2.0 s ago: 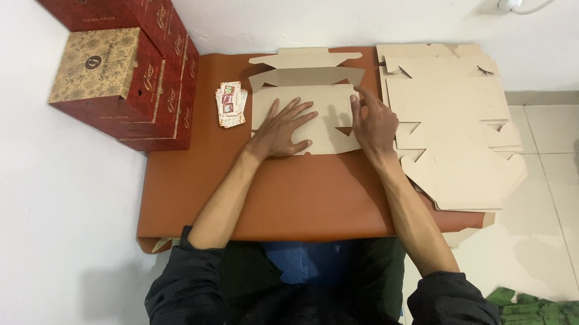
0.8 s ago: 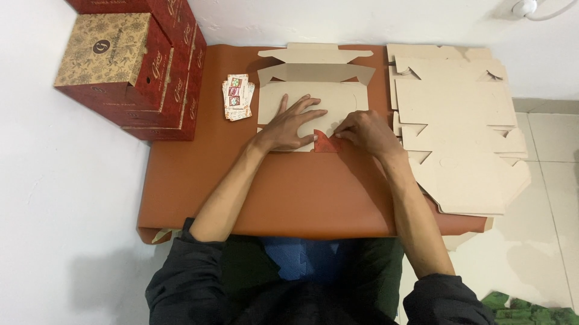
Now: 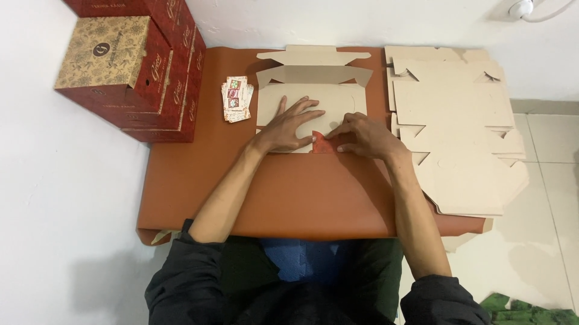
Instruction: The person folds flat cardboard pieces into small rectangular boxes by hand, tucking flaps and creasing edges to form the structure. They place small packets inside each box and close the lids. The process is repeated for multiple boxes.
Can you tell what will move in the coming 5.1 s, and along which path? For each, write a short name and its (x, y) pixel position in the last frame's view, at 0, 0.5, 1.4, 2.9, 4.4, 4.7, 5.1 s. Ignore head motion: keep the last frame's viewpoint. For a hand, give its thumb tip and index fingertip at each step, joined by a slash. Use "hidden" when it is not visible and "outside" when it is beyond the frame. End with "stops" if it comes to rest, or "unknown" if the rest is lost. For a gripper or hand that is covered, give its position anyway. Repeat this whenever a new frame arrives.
left hand: (316, 140)/(324, 114) (288, 104)/(281, 111) (291, 117)/(298, 111) (292, 142)/(294, 124) (290, 145)/(308, 128) (290, 146)/(308, 129) (290, 141)/(311, 123)
right hand: (338, 150)/(332, 139) (319, 145)/(330, 141) (317, 143)/(308, 143) (316, 144)/(309, 140) (359, 96)/(366, 97) (378, 94)/(373, 82) (344, 113)/(344, 90)

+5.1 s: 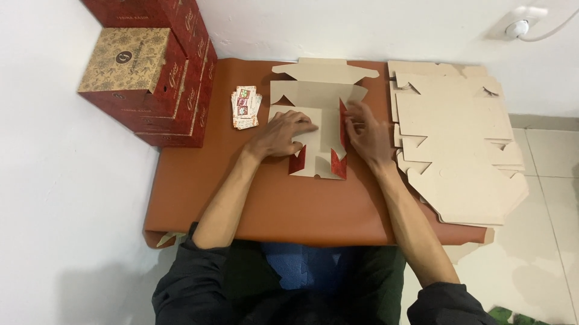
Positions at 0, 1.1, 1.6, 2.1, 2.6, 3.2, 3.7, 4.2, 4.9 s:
left hand: (296, 147)/(316, 131) (301, 133)/(323, 137) (300, 132)/(323, 136) (290, 125)/(314, 116) (283, 109)/(286, 101) (293, 116)/(299, 99) (296, 114)/(299, 115) (294, 120)/(295, 119) (297, 138)/(296, 135)
right hand: (349, 122)/(349, 99) (340, 131)/(339, 123) (344, 140)/(339, 125) (343, 148)/(334, 134) (330, 135)/(335, 130) (334, 129)/(327, 116) (331, 132)/(316, 133) stops

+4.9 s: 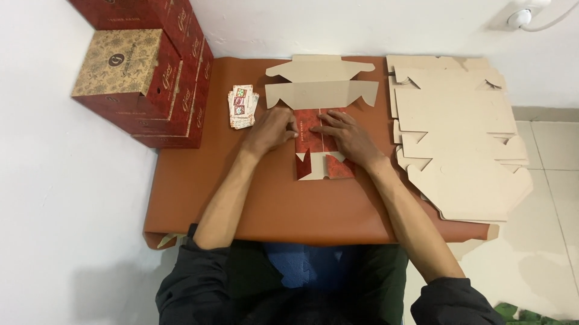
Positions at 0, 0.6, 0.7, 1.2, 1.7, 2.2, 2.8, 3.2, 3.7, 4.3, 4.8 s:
red and tan folding cardboard box: (321, 122) (323, 122) (323, 121) (322, 123) (320, 124) (330, 112) (340, 102) (336, 97) stops
left hand: (295, 137)/(294, 135) (308, 146)/(298, 135) (316, 145)/(295, 113) (318, 133)/(312, 107) (288, 133)/(303, 112) (298, 123)/(299, 102) (303, 139)/(308, 120) (300, 132)/(311, 118) (298, 128)/(310, 120) (308, 120)/(317, 110) (314, 118)/(322, 108)
right hand: (329, 128)/(313, 131) (352, 110)/(348, 101) (362, 108)/(368, 89) (358, 103)/(383, 79) (381, 96)/(386, 78) (383, 103)/(399, 74) (361, 117)/(359, 108) (348, 115)/(344, 101) (344, 119)/(349, 102) (337, 117)/(333, 111) (336, 118)/(333, 115)

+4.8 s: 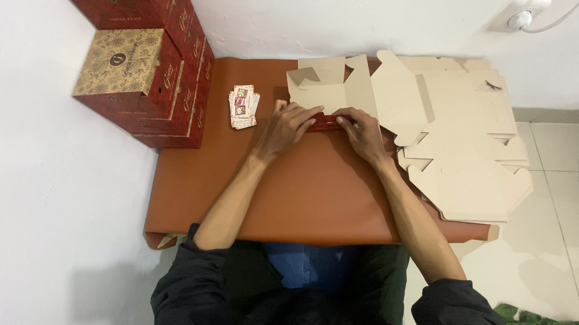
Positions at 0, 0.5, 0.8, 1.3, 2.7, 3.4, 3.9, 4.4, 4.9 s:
red and tan folding cardboard box: (334, 97) (333, 99) (333, 98) (330, 98) (329, 96) (327, 96) (327, 94) (324, 97) (327, 127)
left hand: (314, 119)/(322, 108) (317, 126)/(315, 111) (316, 126)/(314, 115) (315, 125)/(315, 115) (318, 126)/(319, 117) (321, 127)/(321, 118) (318, 125)/(320, 115) (325, 127)/(325, 117) (286, 104)/(297, 98)
right hand: (337, 118)/(333, 115) (334, 122)/(331, 119) (334, 123)/(330, 120) (379, 124)/(355, 110) (337, 120)/(338, 114) (330, 125)/(337, 120) (326, 123)/(333, 115) (330, 122)/(334, 126) (368, 125)/(361, 114)

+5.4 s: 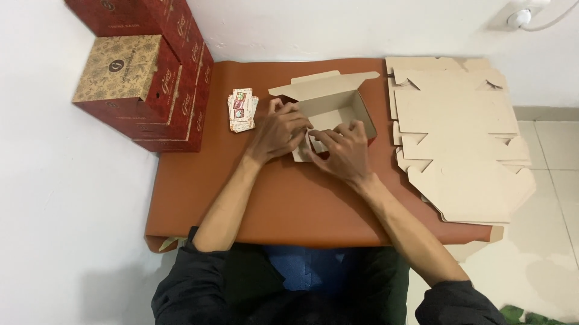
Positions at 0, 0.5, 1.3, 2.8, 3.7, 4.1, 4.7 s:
red and tan folding cardboard box: (327, 119) (329, 112) (325, 103) (332, 98) (329, 97) stops
left hand: (304, 130)/(308, 128) (293, 142)/(310, 129) (311, 125)/(310, 119) (297, 128)/(314, 123) (315, 117)/(313, 111) (317, 116)/(317, 106) (319, 117)/(323, 106)
right hand: (306, 146)/(311, 135) (338, 144)/(335, 155) (342, 124)/(349, 125) (344, 117)/(350, 111) (339, 123)/(345, 116) (336, 124)/(341, 117) (334, 124)/(339, 117)

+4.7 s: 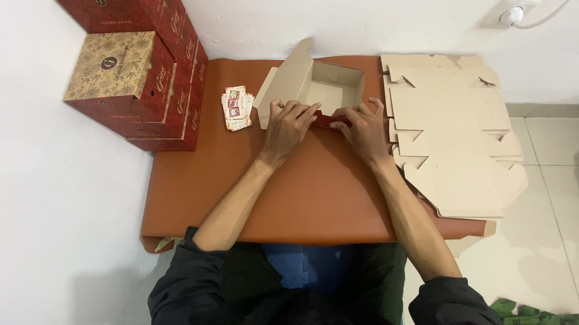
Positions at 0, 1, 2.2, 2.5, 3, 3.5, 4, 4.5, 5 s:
red and tan folding cardboard box: (324, 96) (325, 96) (326, 121) stops
small printed packet: (235, 103) (235, 103) (236, 100) (233, 100) (233, 100) (226, 84) (279, 80) (315, 119) (312, 124)
left hand: (316, 115)/(320, 104) (316, 119)/(318, 115) (250, 105)/(227, 102) (244, 110)/(224, 100) (242, 114)/(221, 96) (235, 99)/(215, 83) (268, 89)/(266, 64) (311, 114)/(310, 96) (276, 97)/(269, 76)
right hand: (331, 122)/(336, 115) (326, 124)/(326, 117) (344, 122)/(339, 121) (346, 127)/(339, 122) (352, 121)/(344, 121) (355, 121)/(344, 120) (356, 119)/(341, 118) (351, 121)/(343, 126) (369, 102)/(374, 82)

